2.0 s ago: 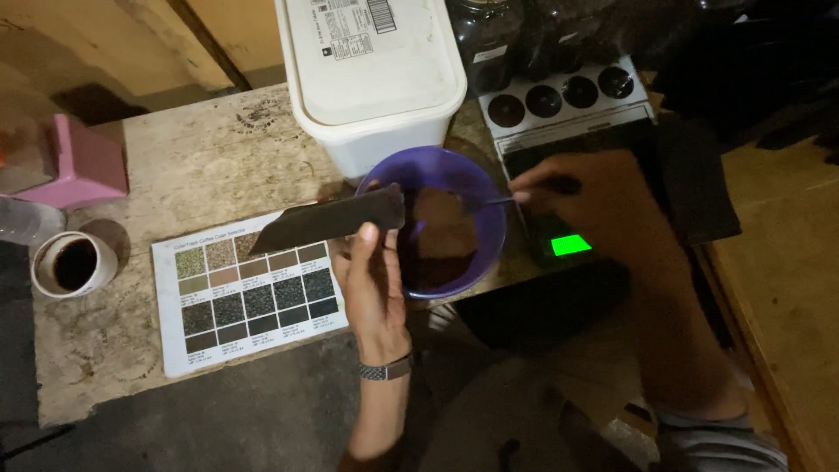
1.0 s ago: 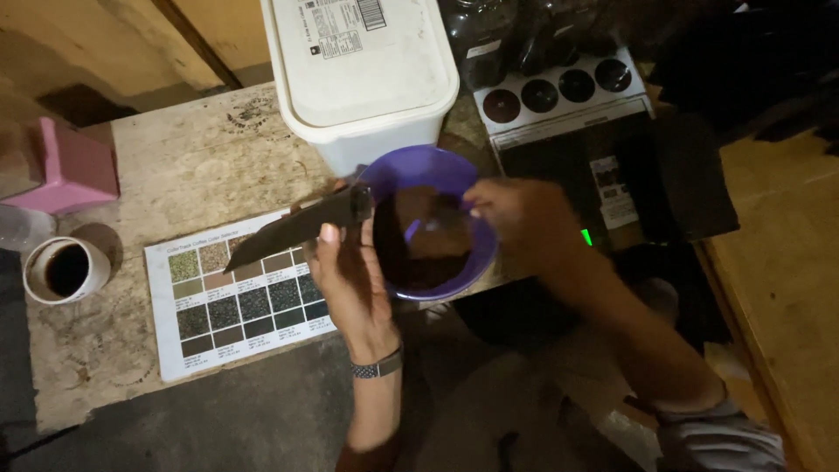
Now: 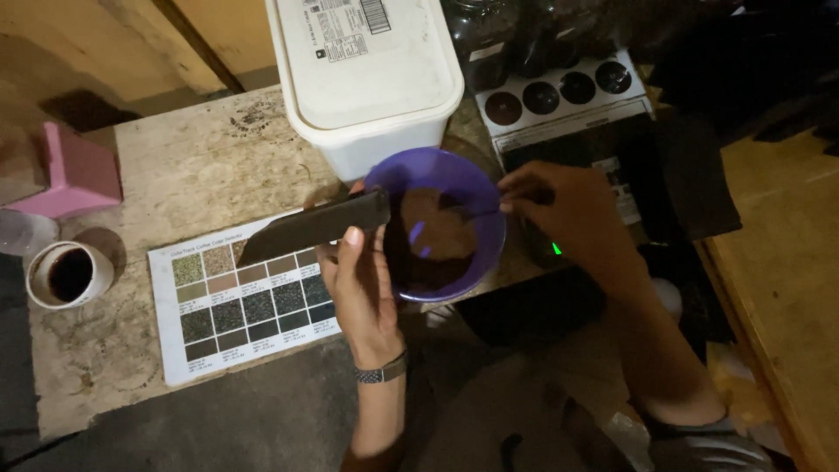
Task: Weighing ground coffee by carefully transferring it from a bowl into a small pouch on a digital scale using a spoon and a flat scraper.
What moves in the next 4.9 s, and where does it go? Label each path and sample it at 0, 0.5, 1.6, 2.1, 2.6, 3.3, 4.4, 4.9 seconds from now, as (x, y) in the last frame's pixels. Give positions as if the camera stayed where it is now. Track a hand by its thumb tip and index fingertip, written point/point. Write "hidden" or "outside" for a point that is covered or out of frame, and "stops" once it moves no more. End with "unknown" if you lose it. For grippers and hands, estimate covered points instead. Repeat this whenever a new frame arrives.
black coffee pouch: (317, 226) (320, 226) (389, 216) (429, 219) (439, 223) (448, 202) (616, 122) (598, 155)
metal spoon: (480, 211) (482, 214) (505, 198) (562, 154) (493, 195) hidden hidden hidden
left hand: (357, 222)/(328, 208) (359, 225)/(328, 204) (414, 224)/(399, 213) (411, 234)/(434, 190) (397, 228)/(455, 205) (390, 219)/(481, 210) (457, 229)/(392, 180) (465, 232)/(408, 181)
right hand: (505, 204)/(500, 183) (505, 206)/(504, 183) (473, 207)/(479, 176) (615, 162)/(645, 146) (498, 208)/(483, 178) (496, 192)/(494, 179) (695, 109)/(700, 106) (650, 149)/(659, 135)

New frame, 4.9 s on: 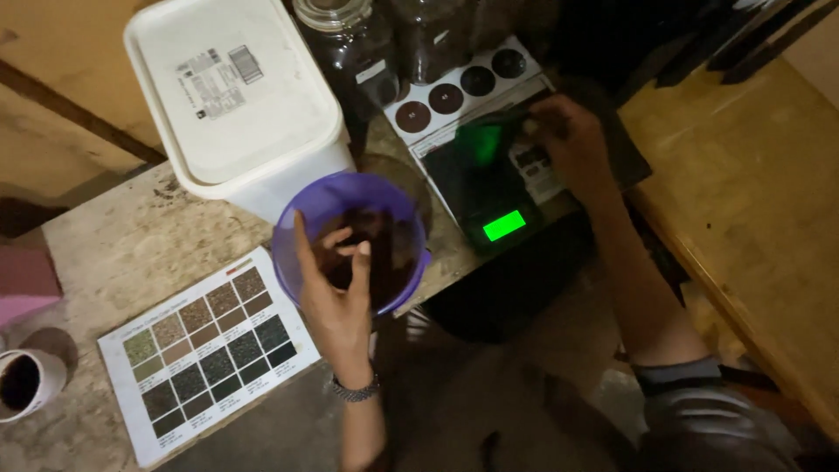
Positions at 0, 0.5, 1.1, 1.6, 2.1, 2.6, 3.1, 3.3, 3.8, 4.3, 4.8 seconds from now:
black coffee pouch: (488, 142) (486, 143) (486, 143) (486, 143) (486, 143) (490, 144) (561, 144) (626, 146) (768, 119) (784, 123) (772, 83)
left hand: (361, 247)/(291, 214) (368, 236)/(307, 208) (377, 238)/(315, 206) (382, 231)/(321, 210) (402, 218)/(367, 183) (475, 147)/(457, 129) (574, 126)/(572, 114) (647, 122)/(649, 112) (769, 97)/(755, 80) (789, 120)/(774, 112) (776, 113)/(759, 77)
right hand: (528, 126)/(530, 111) (565, 128)/(570, 103) (606, 138)/(616, 121) (608, 155)/(610, 138) (534, 139)/(542, 108) (516, 132)/(523, 117) (594, 135)/(605, 127) (652, 139)/(668, 128) (769, 142)/outside (702, 172)/(799, 132) (706, 120)/(778, 76)

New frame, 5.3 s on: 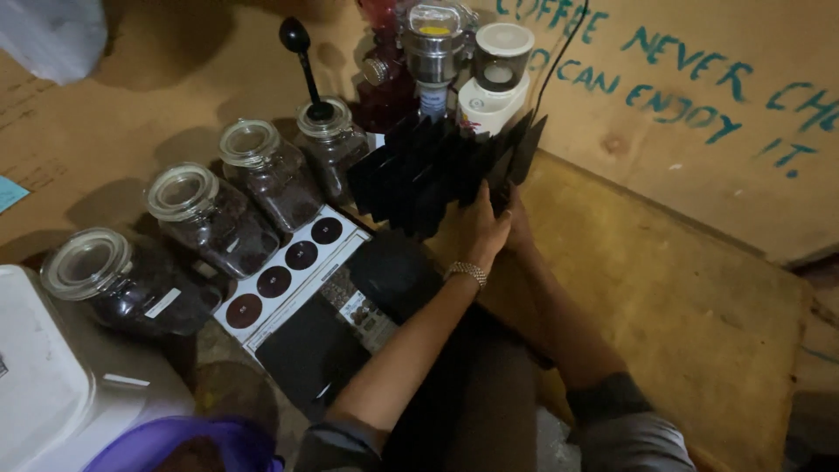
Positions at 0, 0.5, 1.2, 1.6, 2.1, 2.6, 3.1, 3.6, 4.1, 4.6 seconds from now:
black coffee pouch: (501, 181) (496, 169) (482, 183) stops
black coffee pouch: (393, 269) (393, 269) (393, 269) (387, 285) (392, 300) (347, 319) (346, 334) (336, 332) (346, 325) (345, 345)
left hand: (516, 212)/(491, 191) (509, 214)/(487, 193) (363, 290)/(349, 268) (337, 339)/(324, 317) (354, 352)/(352, 325) (332, 359)/(295, 406) (348, 383)/(341, 356) (348, 379)/(341, 367) (339, 373)/(271, 354) (341, 374)/(334, 350)
right hand: (484, 220)/(509, 176) (504, 206)/(504, 180) (455, 266)/(450, 248) (396, 326)/(407, 276) (388, 359)/(427, 296) (404, 361)/(404, 339) (392, 363)/(387, 353) (380, 364)/(374, 353) (385, 361)/(383, 366) (352, 372)/(350, 366)

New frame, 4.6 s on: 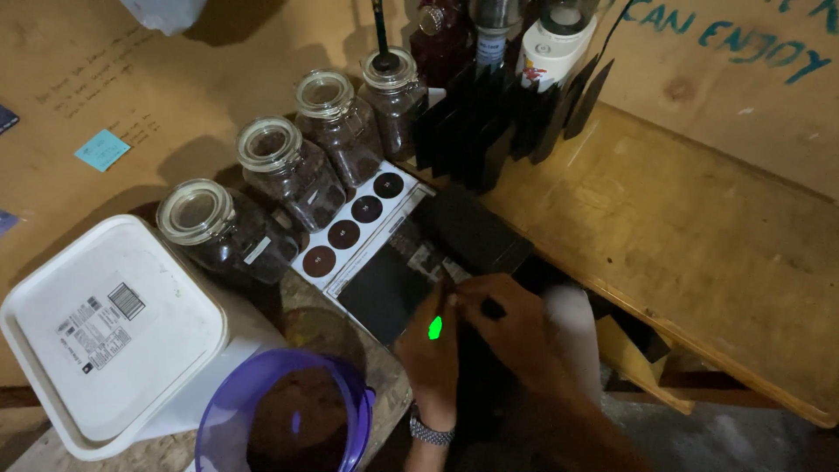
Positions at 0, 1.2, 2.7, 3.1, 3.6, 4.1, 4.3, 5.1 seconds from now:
black coffee pouch: (439, 282) (394, 288) (432, 281) (434, 278) (438, 278) (438, 285) (438, 284) (446, 279)
left hand: (453, 301)/(442, 281) (425, 293)/(396, 286) (388, 322)/(388, 306) (390, 322)/(390, 306) (395, 323)/(393, 309) (396, 326)/(392, 313) (398, 325)/(394, 312) (407, 324)/(388, 300)
right hand: (462, 300)/(461, 293) (451, 299)/(450, 296) (480, 224)/(484, 233) (478, 228)/(490, 232) (475, 226)/(489, 233) (479, 235)/(492, 238) (475, 232)/(486, 238) (476, 225)/(488, 232)

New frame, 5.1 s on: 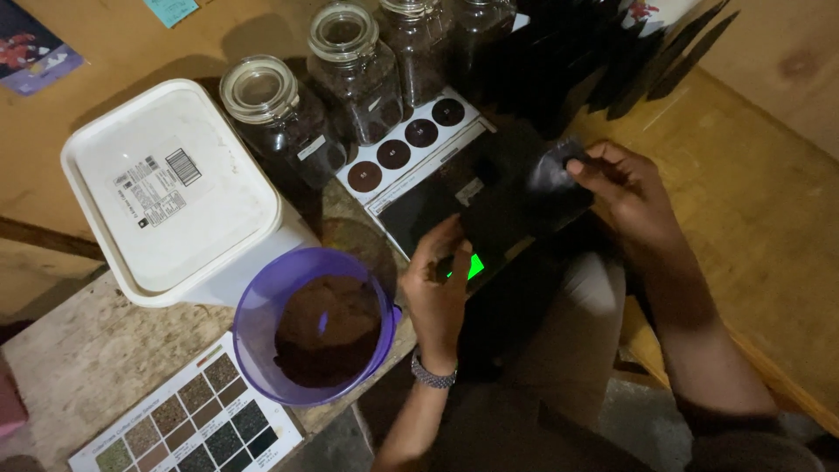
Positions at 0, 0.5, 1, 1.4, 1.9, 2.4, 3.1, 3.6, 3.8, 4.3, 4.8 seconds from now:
black coffee pouch: (522, 203) (513, 216) (504, 217) (507, 216) (493, 226) (417, 216) (185, 351) (182, 356) (178, 353) (178, 352) (170, 360)
metal spoon: hidden hidden hidden hidden hidden hidden (328, 311) (328, 303) (319, 293) (335, 321) (339, 321)
left hand: (466, 243)/(453, 216) (458, 257)/(444, 224) (452, 246)/(446, 242) (446, 241)/(444, 234) (433, 254)/(429, 256) (356, 275)/(334, 264) (270, 326)/(194, 323) (259, 329)/(180, 339) (255, 328)/(179, 329) (253, 329)/(187, 326) (238, 346)/(193, 336)
right hand: (566, 154)/(576, 164) (569, 166)/(580, 176) (553, 177)/(565, 185) (553, 187)/(564, 195) (558, 201)/(547, 209) (493, 195)/(493, 206) (331, 308)/(321, 298) (330, 301)/(326, 294) (328, 282)/(324, 280) (343, 313)/(354, 310) (345, 301)/(352, 298)

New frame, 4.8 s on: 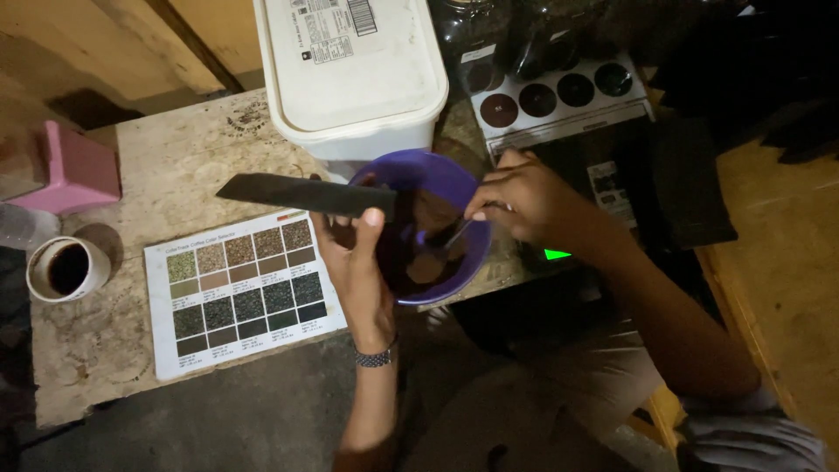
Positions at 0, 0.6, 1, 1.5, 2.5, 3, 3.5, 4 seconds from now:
black coffee pouch: (309, 195) (320, 220) (350, 219) (372, 218) (315, 225) (311, 216) (337, 210) (364, 212)
metal spoon: (456, 235) (497, 196) (499, 184) (458, 201) (429, 217) (450, 216) (504, 197) (484, 187)
left hand: (377, 211)/(330, 185) (364, 206)/(341, 207) (393, 231)/(369, 207) (420, 209)/(393, 199) (366, 215)/(321, 187) (366, 217)/(326, 192) (378, 208)/(355, 205) (404, 224)/(389, 206)
right hand: (473, 218)/(477, 218) (523, 183)/(524, 171) (533, 173)/(527, 165) (451, 207)/(449, 196) (442, 218)/(439, 230) (467, 221)/(466, 223) (537, 196)/(538, 185) (506, 175)/(506, 175)

